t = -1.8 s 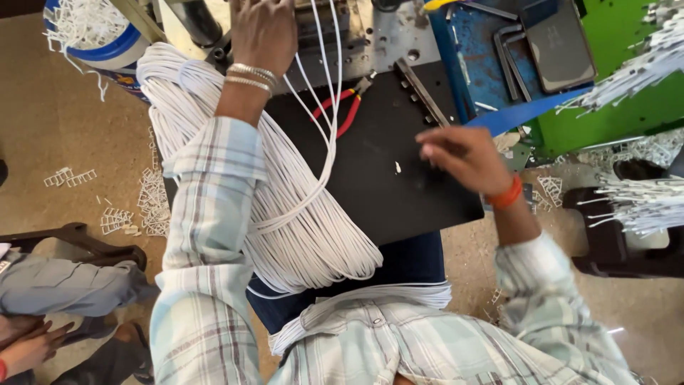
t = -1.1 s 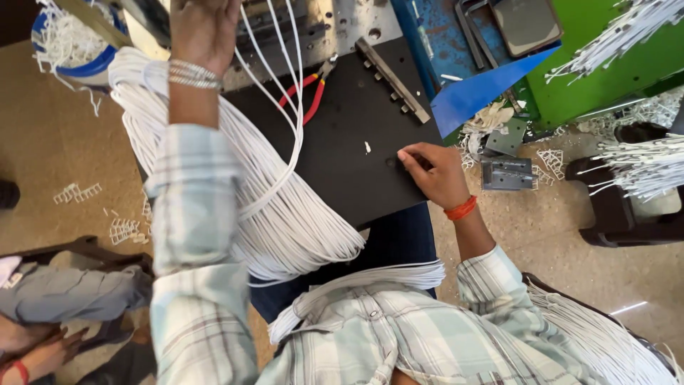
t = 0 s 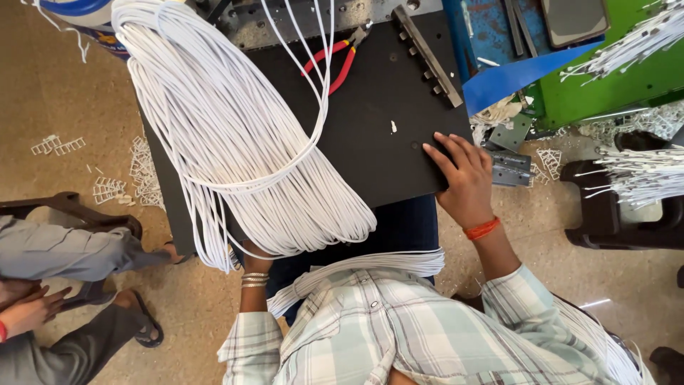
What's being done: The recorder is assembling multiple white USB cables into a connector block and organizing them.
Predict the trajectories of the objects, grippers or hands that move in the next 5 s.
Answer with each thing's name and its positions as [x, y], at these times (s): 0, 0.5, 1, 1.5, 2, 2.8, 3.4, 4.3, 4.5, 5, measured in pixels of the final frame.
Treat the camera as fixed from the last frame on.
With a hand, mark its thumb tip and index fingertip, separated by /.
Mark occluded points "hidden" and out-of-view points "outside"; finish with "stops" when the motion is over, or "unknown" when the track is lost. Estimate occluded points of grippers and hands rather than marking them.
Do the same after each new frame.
slotted metal jig bar: [426, 56] [421, 49] [410, 67] [409, 68] [406, 68] [418, 72] [418, 72] [418, 72] [422, 68] [424, 64]
bunch of four white USB cables: hidden hidden [235, 232] [242, 238] [241, 242] [367, 198] [441, 117] [443, 173] [440, 171] [433, 167]
left hand: [280, 235]/[266, 215] [273, 245]/[272, 232] [254, 243]/[253, 244] [260, 246]/[256, 245] [258, 247]/[251, 246] [348, 237]/[351, 218] [425, 122]/[421, 152] [457, 14]/[464, 16] [428, 12]/[425, 7] [395, 26]/[394, 27]
right hand: [435, 176]/[425, 145] [433, 93]/[439, 66] [430, 94]/[424, 77] [429, 96]/[422, 80] [427, 95]/[422, 80] [403, 219]/[400, 212] [489, 111]/[459, 104] [482, 115]/[460, 115] [461, 115]/[441, 119] [471, 104]/[451, 107]

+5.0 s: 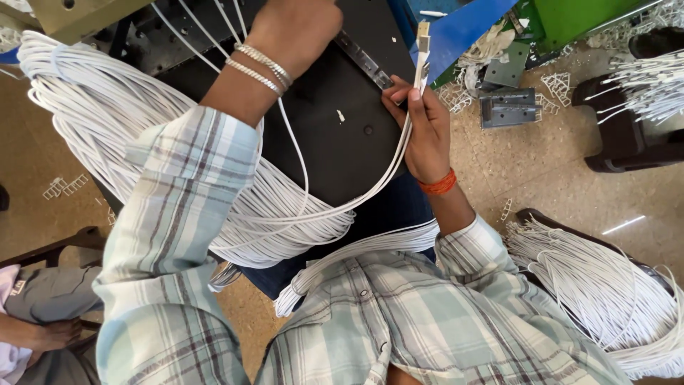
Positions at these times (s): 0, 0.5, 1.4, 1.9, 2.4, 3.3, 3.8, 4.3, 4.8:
slotted metal jig bar: [360, 56] [368, 70] [366, 63] [331, 27] [372, 70] [383, 86] [388, 93] [389, 96] [338, 38]
bunch of four white USB cables: [393, 166] [387, 161] [390, 160] [384, 156] [302, 161] [303, 167] [286, 72] [286, 80] [285, 88]
left hand: [318, 22]/[318, 23] [379, 13]/[383, 8] [340, 30]/[336, 33] [408, 59]/[406, 47] [354, 52]/[354, 52] [372, 62]/[369, 58] [376, 78]/[372, 70] [383, 70]/[374, 74] [387, 92]/[381, 83]
right hand: [416, 92]/[396, 99] [418, 93]/[396, 84] [419, 89]/[393, 92] [412, 90]/[387, 78] [419, 85]/[389, 79] [387, 101]/[406, 61] [382, 109]/[407, 59] stops

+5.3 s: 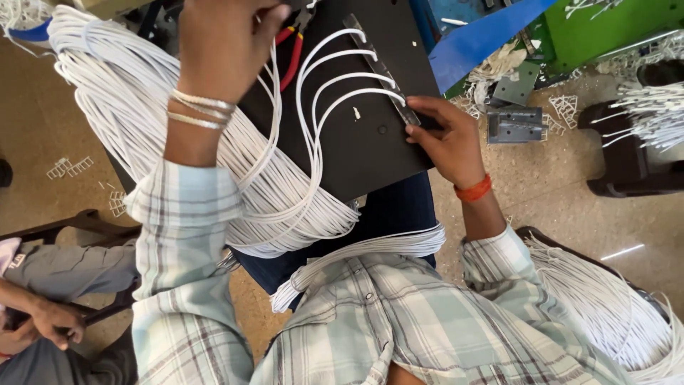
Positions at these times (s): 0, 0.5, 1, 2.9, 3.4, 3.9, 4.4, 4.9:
slotted metal jig bar: [382, 71] [379, 70] [378, 68] [405, 88] stops
bunch of four white USB cables: [275, 98] [275, 98] [275, 98] [264, 34] [259, 34] [263, 78] [261, 105] [229, 146]
white plastic molding runner: hidden hidden hidden hidden hidden outside [127, 26] hidden
left hand: [294, 23]/[287, 20] [310, 9]/[309, 4] [317, 24]/[313, 17] [281, 24]/[299, 44] [278, 23]/[297, 41] outside [75, 51]/[68, 39] [256, 131]/[258, 101]

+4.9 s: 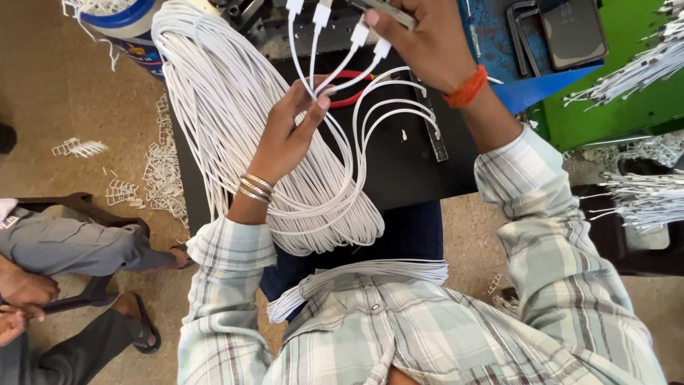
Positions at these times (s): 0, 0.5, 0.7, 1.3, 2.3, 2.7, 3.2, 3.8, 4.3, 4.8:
slotted metal jig bar: [383, 11] [375, 31] [364, 38] [433, 30] [445, 64] [451, 73] stops
red-handled cutting pliers: [353, 87] [353, 87] [353, 87] [353, 87] [352, 76] [346, 47] outside outside outside outside
bunch of four white USB cables: [317, 98] [325, 138] [332, 151] [284, 217] hidden hidden hidden hidden hidden hidden
left hand: [327, 100]/[327, 81] [336, 136]/[344, 138] [340, 157]/[348, 156] [267, 229]/[284, 191] [338, 86]/[337, 56] [333, 42]/[319, 39] outside outside/[315, 3] outside/[307, 5] outside/[308, 9]
right hand: [370, 18]/[399, 32] [382, 48]/[406, 43] [384, 52]/[406, 56] [444, 34]/[445, 71] [457, 74]/[462, 76] [421, 8]/[429, 10] outside/[336, 13] outside outside outside/[322, 3]

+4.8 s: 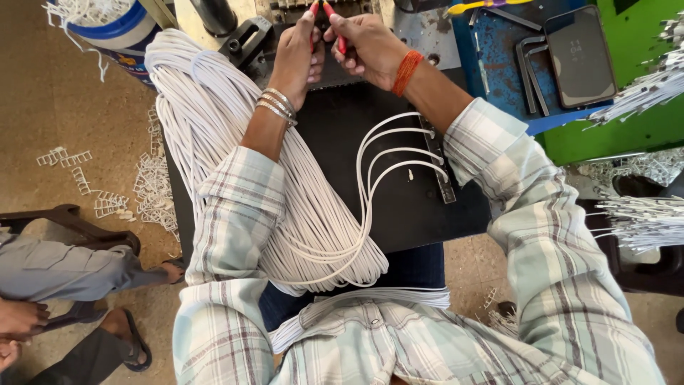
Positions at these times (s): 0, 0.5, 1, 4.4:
slotted metal jig bar: [437, 155] [437, 155] [436, 134] hidden
red-handled cutting pliers: [325, 21] [363, 83] [379, 88] [351, 98]
bunch of four white USB cables: [367, 173] [367, 173] [372, 151] [331, 131]
left hand: [307, 13]/[313, 44] [351, 61]/[342, 90] [381, 103]/[361, 130] outside/[290, 2]
right hand: [335, 14]/[329, 40] [443, 75]/[433, 73] [445, 176]/[459, 159] [424, 196]/[426, 183]

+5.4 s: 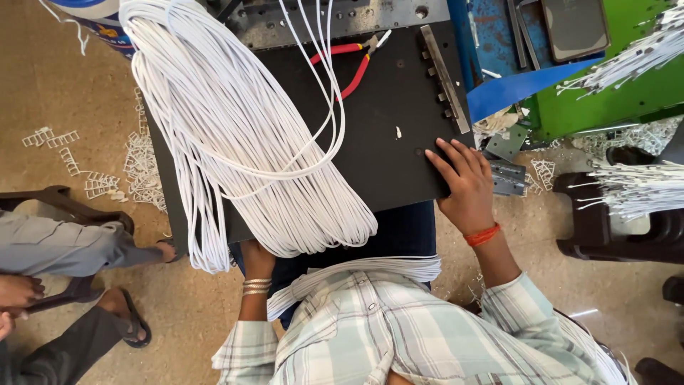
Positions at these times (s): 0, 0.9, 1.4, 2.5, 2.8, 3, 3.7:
slotted metal jig bar: [445, 78] [445, 78] [418, 65] [411, 102] [401, 111] stops
bunch of four white USB cables: hidden hidden hidden [246, 237] [241, 244] [241, 247] [282, 260]
left hand: [266, 230]/[255, 216] [204, 315]/[213, 320] [278, 270]/[276, 285] [260, 243]/[257, 247] [257, 247]/[261, 246] [253, 247]/[251, 258] [251, 245]/[267, 250]
right hand: [438, 179]/[427, 150] [421, 192]/[433, 138] [425, 99]/[434, 69] [438, 120]/[441, 101] [409, 139]/[416, 121] [362, 177]/[364, 161] [316, 307]/[317, 291]

